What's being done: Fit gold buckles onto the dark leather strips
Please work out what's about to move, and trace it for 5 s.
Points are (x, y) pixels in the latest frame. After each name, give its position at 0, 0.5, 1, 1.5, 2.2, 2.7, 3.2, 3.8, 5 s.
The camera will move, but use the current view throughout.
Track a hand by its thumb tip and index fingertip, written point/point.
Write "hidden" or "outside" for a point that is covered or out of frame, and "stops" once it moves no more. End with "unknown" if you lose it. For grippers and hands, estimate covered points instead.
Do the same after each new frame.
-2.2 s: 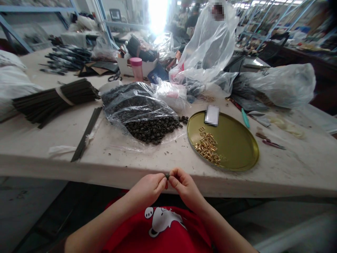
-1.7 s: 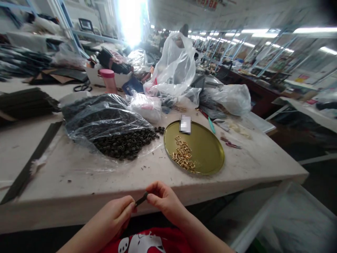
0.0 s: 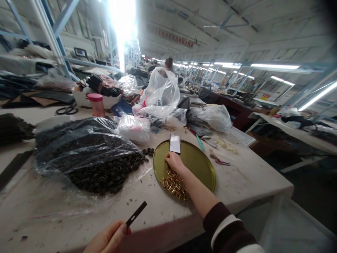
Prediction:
dark leather strip: hidden (124, 212) (123, 230) (116, 230) (114, 235) (115, 233) (114, 243) (119, 231) (129, 242)
gold buckle: hidden (128, 211) (127, 224) (126, 238) (122, 241) (124, 235) (125, 241) (137, 223) (122, 251)
right hand: (167, 159)/(167, 160) (138, 218)/(125, 213) outside (132, 230)/(131, 222) (126, 235)/(128, 242) (124, 239)/(129, 245) (126, 242)/(125, 241) (137, 224)/(136, 211) (126, 246)/(127, 249)

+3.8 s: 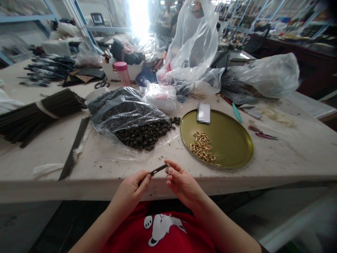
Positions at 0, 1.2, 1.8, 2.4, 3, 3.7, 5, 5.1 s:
dark leather strip: (155, 171) (163, 179) (158, 183) (154, 197) (161, 207) (157, 192) (158, 187) (158, 188)
gold buckle: (168, 169) (159, 183) (155, 185) (158, 193) (162, 204) (163, 189) (161, 186) (161, 186)
left hand: (152, 179)/(155, 182) (160, 184)/(159, 189) (156, 184)/(151, 192) (160, 194)/(157, 199) (161, 204)/(158, 207) (162, 192)/(160, 199) (161, 189)/(166, 187) (162, 189)/(165, 187)
right hand: (169, 169)/(166, 161) (161, 181)/(162, 183) (165, 185)/(156, 186) (158, 209)/(159, 205) (166, 211)/(167, 211) (163, 193)/(167, 188) (166, 194)/(160, 183) (166, 193)/(161, 182)

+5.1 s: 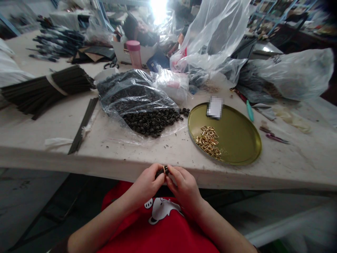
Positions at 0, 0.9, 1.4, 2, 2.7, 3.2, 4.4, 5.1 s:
dark leather strip: (162, 171) (163, 175) (163, 172) (164, 172) (166, 176) (166, 177) (163, 176) (162, 176)
gold buckle: (165, 170) (165, 172) (165, 172) (167, 172) (169, 176) (168, 177) (165, 174) (170, 176)
left hand: (166, 173)/(169, 172) (164, 178)/(169, 177) (165, 172)/(167, 177) (164, 173)/(164, 177) (164, 176)/(164, 181) (166, 179)/(165, 183) (164, 175)/(163, 185) (166, 177)/(165, 180)
right hand: (170, 178)/(165, 167) (171, 171)/(169, 168) (170, 170)/(169, 170) (168, 170)/(167, 170) (170, 178)/(169, 173) (169, 176)/(169, 175) (169, 182)/(164, 176) (172, 174)/(171, 172)

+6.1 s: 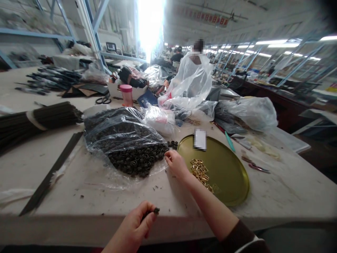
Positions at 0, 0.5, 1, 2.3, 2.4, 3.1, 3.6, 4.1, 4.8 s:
dark leather strip: (152, 212) (153, 208) (154, 196) (153, 209) (154, 211) (151, 221) (155, 234) (156, 236) (161, 247)
gold buckle: (157, 211) (159, 207) hidden (159, 210) (160, 211) (170, 211) (173, 234) hidden hidden
small dark leather loop: hidden (162, 155) (157, 199) (157, 210) (158, 212) (160, 222) (161, 230) (162, 239) (164, 252)
left hand: (158, 211)/(155, 220) (159, 209)/(156, 216) (158, 199)/(156, 209) (156, 215)/(157, 192) (156, 216)/(157, 192) (159, 227)/(160, 226) (160, 247)/(157, 252) (157, 251)/(159, 242) outside
right hand: (167, 157)/(166, 157) (164, 158)/(161, 156) (158, 193)/(160, 201) (160, 203)/(156, 200) (160, 205)/(153, 201) (164, 218)/(163, 207) (160, 239)/(163, 238) (166, 234)/(165, 233) (166, 247)/(159, 240)

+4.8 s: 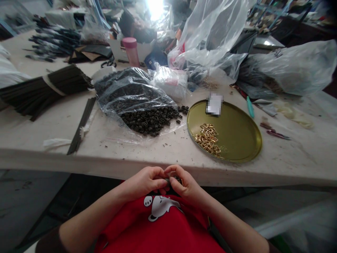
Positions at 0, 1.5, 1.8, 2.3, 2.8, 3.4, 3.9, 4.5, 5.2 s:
dark leather strip: (167, 181) (144, 153) (143, 153) (139, 152) stops
dark leather strip: hidden (76, 119) (66, 112) (159, 165) (144, 170) (146, 169) (148, 175) (164, 156) (169, 169)
left hand: (170, 182)/(170, 182) (77, 121)/(74, 121) (71, 120)/(71, 124) (158, 172)/(156, 172) (159, 156)/(161, 152) (161, 151)/(160, 148) (166, 156)/(165, 154) (128, 161)/(127, 164) (170, 173)/(165, 174)
right hand: (171, 179)/(165, 174) (168, 155)/(171, 143) (169, 153)/(172, 143) (175, 146)/(175, 154) (176, 122)/(176, 121) (173, 126)/(173, 126) (167, 141)/(170, 150) (206, 144)/(206, 149) (177, 157)/(179, 167)

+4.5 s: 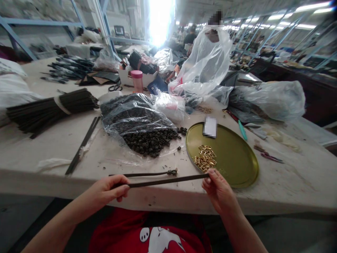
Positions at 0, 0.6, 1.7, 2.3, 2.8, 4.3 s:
dark leather strip: (166, 181) (172, 198) (163, 194) (164, 204) (157, 204) (152, 189)
small dark leather loop: hidden hidden (165, 191) (168, 201) (163, 200) (160, 177)
left hand: (129, 187)/(128, 190) (173, 203)/(168, 204) (167, 196)/(169, 193) (166, 211)/(170, 206) (157, 209)/(164, 203) (161, 182)/(159, 183)
right hand: (207, 170)/(207, 175) (180, 185)/(182, 195) (169, 189)/(167, 196) (170, 200)/(166, 206) (172, 197)/(174, 209) (179, 150)/(178, 147)

